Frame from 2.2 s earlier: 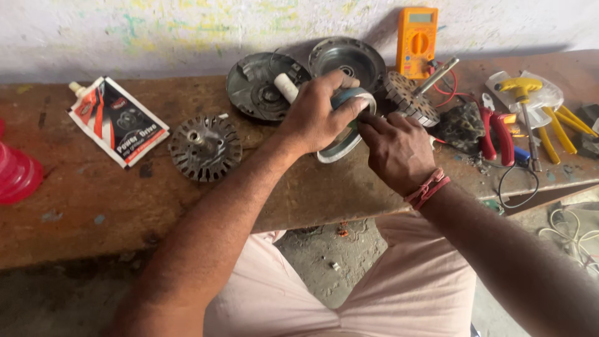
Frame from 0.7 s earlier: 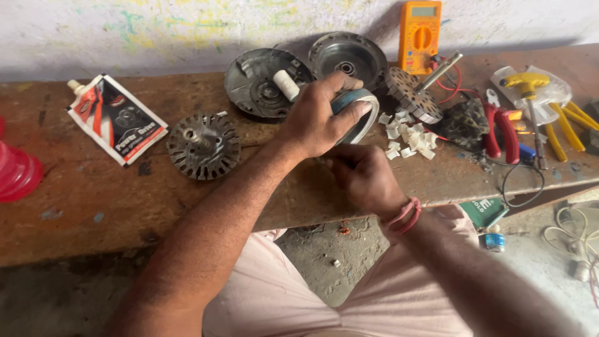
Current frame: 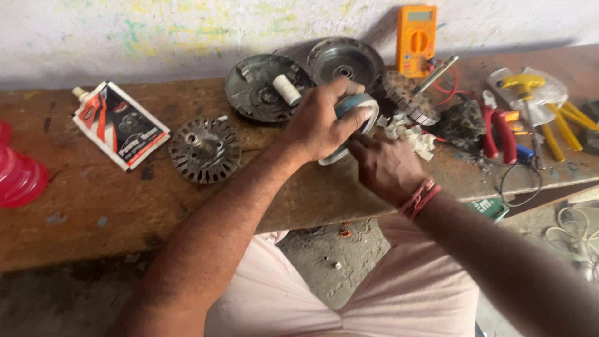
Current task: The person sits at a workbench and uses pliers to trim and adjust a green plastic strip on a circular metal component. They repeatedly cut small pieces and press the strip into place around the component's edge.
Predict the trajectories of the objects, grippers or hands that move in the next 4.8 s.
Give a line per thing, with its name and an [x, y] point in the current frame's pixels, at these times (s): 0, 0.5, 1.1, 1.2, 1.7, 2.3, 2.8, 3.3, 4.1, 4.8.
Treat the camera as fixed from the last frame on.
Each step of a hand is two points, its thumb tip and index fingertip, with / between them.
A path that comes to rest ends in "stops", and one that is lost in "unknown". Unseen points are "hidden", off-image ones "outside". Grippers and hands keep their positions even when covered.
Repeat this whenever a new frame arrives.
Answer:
small thin green strip: hidden hidden hidden hidden [389, 153] [399, 148] [398, 147] [398, 143] [374, 146] [356, 129]
left hand: [366, 111]/[359, 96] [367, 112]/[358, 93] [365, 112]/[359, 97] [367, 114]/[360, 95] [360, 112]/[357, 87] [385, 121]/[374, 97] [357, 123]/[335, 88] [390, 107]/[361, 97] [364, 107]/[355, 98] [375, 105]/[369, 93]
right hand: [366, 155]/[351, 144] [346, 168]/[328, 156] [346, 167]/[334, 156] [366, 153]/[356, 144] [394, 152]/[387, 143] [411, 155]/[406, 145] [412, 157]/[407, 146] [410, 158]/[406, 148] [393, 163]/[382, 150] [374, 154]/[360, 133]

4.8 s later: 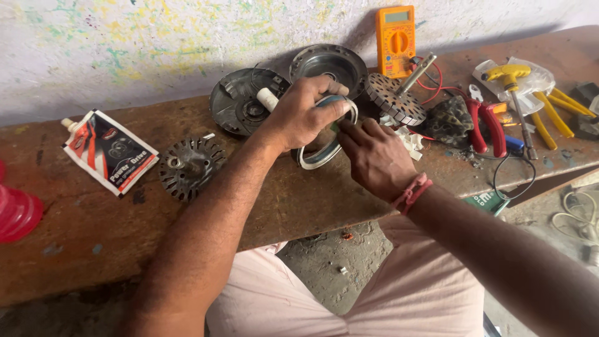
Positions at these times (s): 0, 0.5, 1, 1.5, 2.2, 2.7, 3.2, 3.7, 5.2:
small thin green strip: [336, 129] hidden hidden hidden hidden hidden hidden hidden [348, 159]
left hand: [350, 105]/[346, 93] [338, 99]/[339, 89] [346, 102]/[344, 94] [347, 103]/[345, 93] [345, 106]/[345, 91] [350, 108]/[349, 93] [348, 106]/[347, 92] [345, 109]/[344, 97] [346, 112]/[345, 95]
right hand: [356, 152]/[340, 133] [340, 151]/[322, 140] [325, 168]/[315, 153] [315, 164]/[307, 157] [331, 163]/[314, 150] [334, 167]/[319, 153] [315, 168]/[305, 157] [318, 163]/[306, 154] [348, 167]/[354, 158]

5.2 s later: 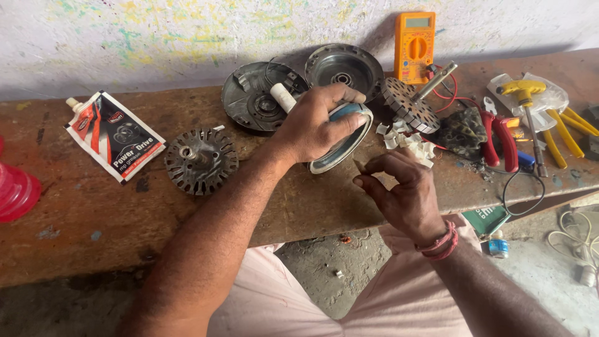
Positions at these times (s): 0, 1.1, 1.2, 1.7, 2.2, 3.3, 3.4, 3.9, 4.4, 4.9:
right hand: [360, 176]/[368, 168] [360, 154]/[349, 145] [365, 148]/[354, 139] [363, 157]/[346, 145] [354, 166]/[333, 156] [341, 168]/[329, 158] [337, 172]/[323, 159] [343, 175]/[333, 160] [338, 170]/[327, 160] [346, 171]/[336, 160]

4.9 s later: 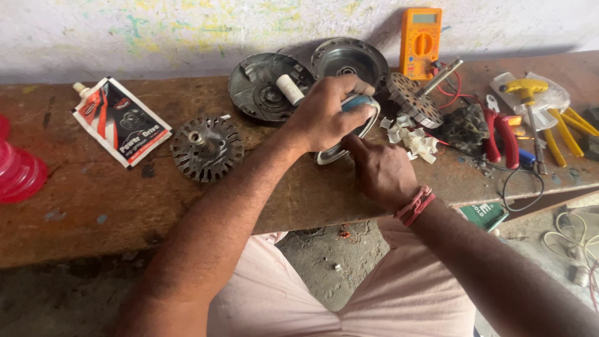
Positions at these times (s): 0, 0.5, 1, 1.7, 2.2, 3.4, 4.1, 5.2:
left hand: [371, 113]/[368, 97] [371, 112]/[369, 97] [372, 112]/[369, 94] [370, 109]/[368, 91] [368, 111]/[367, 95] [371, 110]/[368, 92] [373, 109]/[370, 93] [366, 89]/[358, 73]
right hand: [352, 161]/[341, 149] [344, 164]/[329, 152] [351, 162]/[340, 150] [351, 163]/[339, 149] [342, 164]/[330, 150] [346, 158]/[336, 148] [350, 159]/[341, 146] [367, 157]/[361, 141]

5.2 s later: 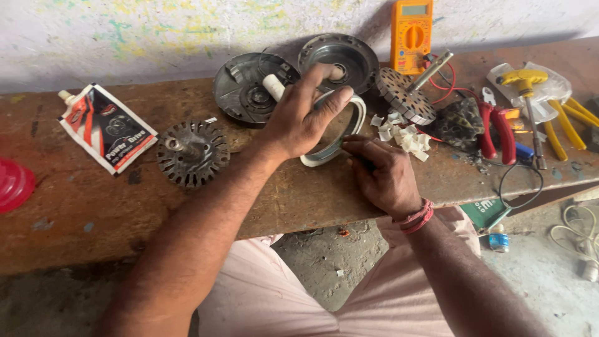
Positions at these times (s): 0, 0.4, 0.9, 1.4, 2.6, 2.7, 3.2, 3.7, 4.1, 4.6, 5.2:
blue-edged metal rotor ring: [333, 129] [346, 126] [343, 128] stops
left hand: [344, 92]/[339, 75] [354, 115]/[353, 99] [350, 105]/[349, 100] [353, 102]/[353, 98] [348, 104]/[348, 98] [348, 103]/[348, 99] [349, 103]/[349, 99] [353, 104]/[351, 98] stops
right hand: [352, 160]/[345, 144] [346, 169]/[335, 149] [347, 163]/[331, 149] [341, 162]/[331, 156] [325, 167]/[315, 157] [331, 168]/[317, 156] [347, 170]/[329, 158] [336, 165]/[325, 159] [327, 164]/[319, 157] [334, 168]/[319, 156] [329, 164]/[322, 157]

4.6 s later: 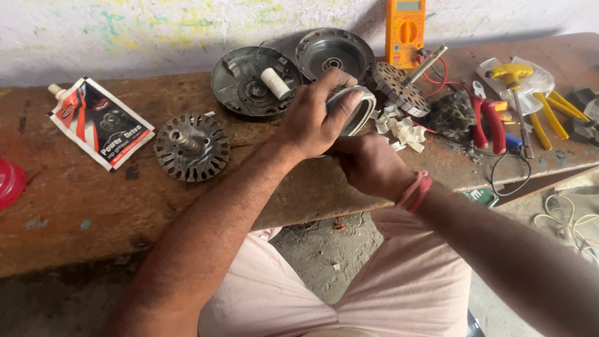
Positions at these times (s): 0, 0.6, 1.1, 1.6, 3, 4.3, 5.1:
right hand: [336, 159]/[321, 148] [332, 156]/[325, 148] [334, 160]/[324, 148] [343, 159]/[328, 149] [339, 158]/[327, 147] [354, 155]/[332, 146] [348, 152]/[336, 145]

